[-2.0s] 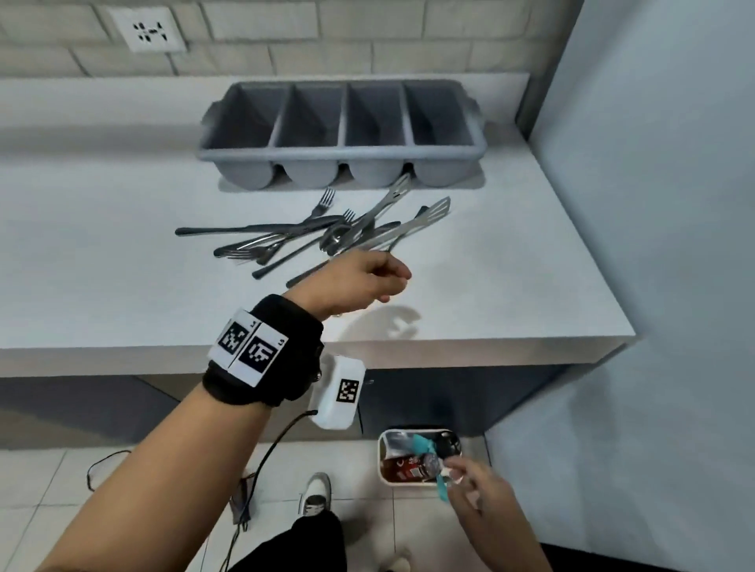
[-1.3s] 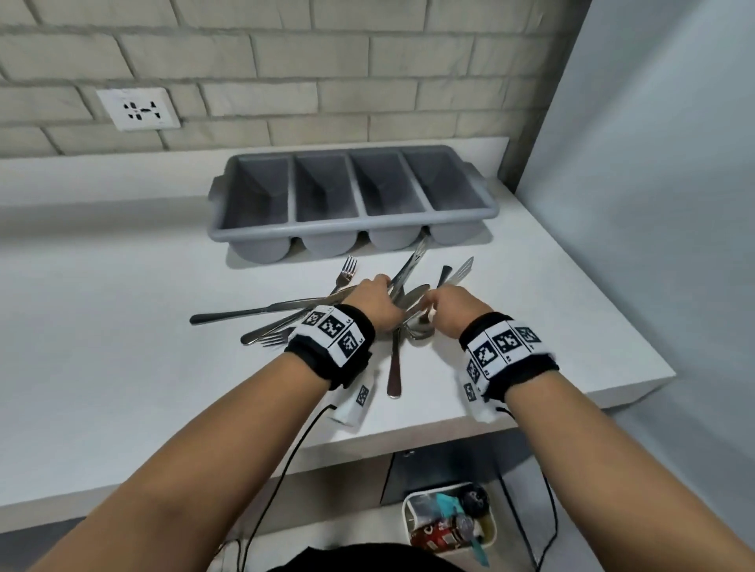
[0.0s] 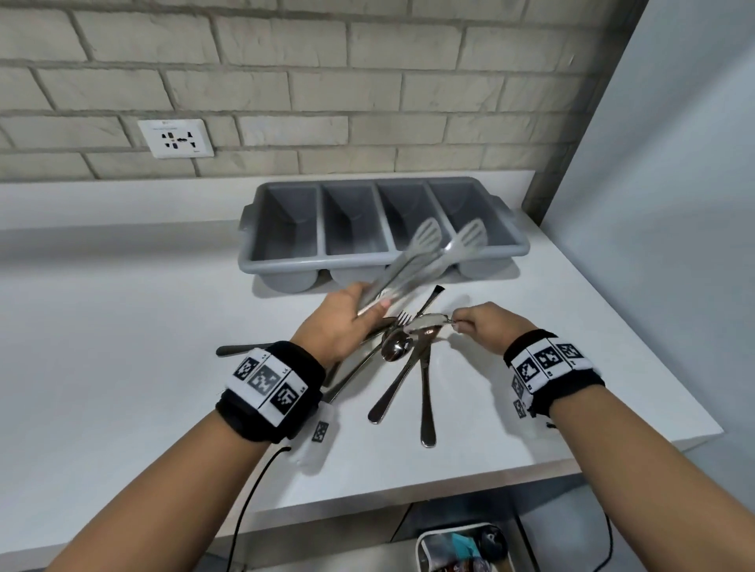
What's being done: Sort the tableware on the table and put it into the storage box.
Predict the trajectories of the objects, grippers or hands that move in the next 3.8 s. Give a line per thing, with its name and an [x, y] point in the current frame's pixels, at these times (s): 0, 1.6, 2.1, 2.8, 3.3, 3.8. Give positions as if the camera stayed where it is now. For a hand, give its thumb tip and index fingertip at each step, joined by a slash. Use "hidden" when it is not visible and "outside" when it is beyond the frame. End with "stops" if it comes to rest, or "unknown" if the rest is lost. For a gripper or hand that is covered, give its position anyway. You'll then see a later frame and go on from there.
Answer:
metal slotted tongs: [419, 267] [293, 233] stops
steel spoon: [439, 322] [358, 208] [347, 216] [350, 229] stops
steel spoon: [412, 324] [412, 324] [412, 324] [412, 324] [424, 307] [420, 292]
steel table knife: [402, 374] [402, 374] [402, 374] [402, 374] [402, 374] [415, 357]
right hand: [457, 326]/[455, 331] [365, 221]/[357, 215] [338, 228]/[334, 216] [426, 302]/[417, 304] [431, 356]/[420, 345] [450, 338]/[440, 339]

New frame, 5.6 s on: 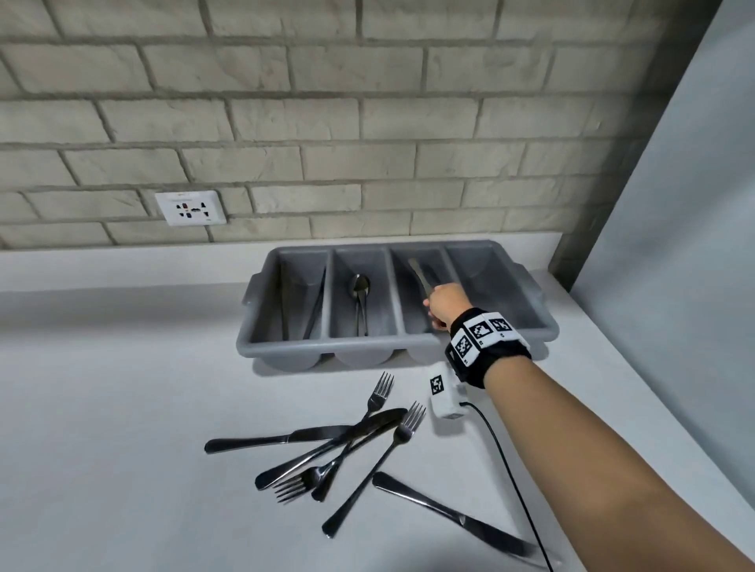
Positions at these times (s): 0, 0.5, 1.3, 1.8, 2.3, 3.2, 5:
steel table knife: [454, 515] [454, 515] [446, 507] [449, 484] [447, 423] [420, 307] [421, 308]
steel fork: [377, 467] [377, 467] [395, 444] [394, 439] [383, 367] [362, 298] [474, 300]

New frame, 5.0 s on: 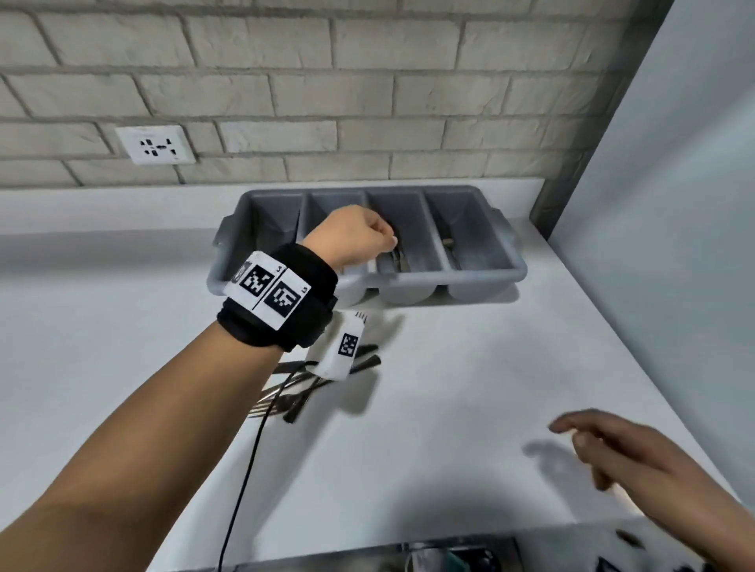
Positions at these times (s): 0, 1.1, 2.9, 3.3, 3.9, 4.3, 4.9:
steel table knife: [319, 373] [309, 360] hidden hidden [391, 247] stops
steel table knife: [289, 368] [289, 368] [289, 368] [289, 368] [289, 368] [294, 351] [284, 353]
steel fork: [313, 388] [326, 385] [452, 244] stops
steel fork: [322, 377] [322, 377] [322, 377] [322, 377] [322, 377] [320, 375] [339, 381]

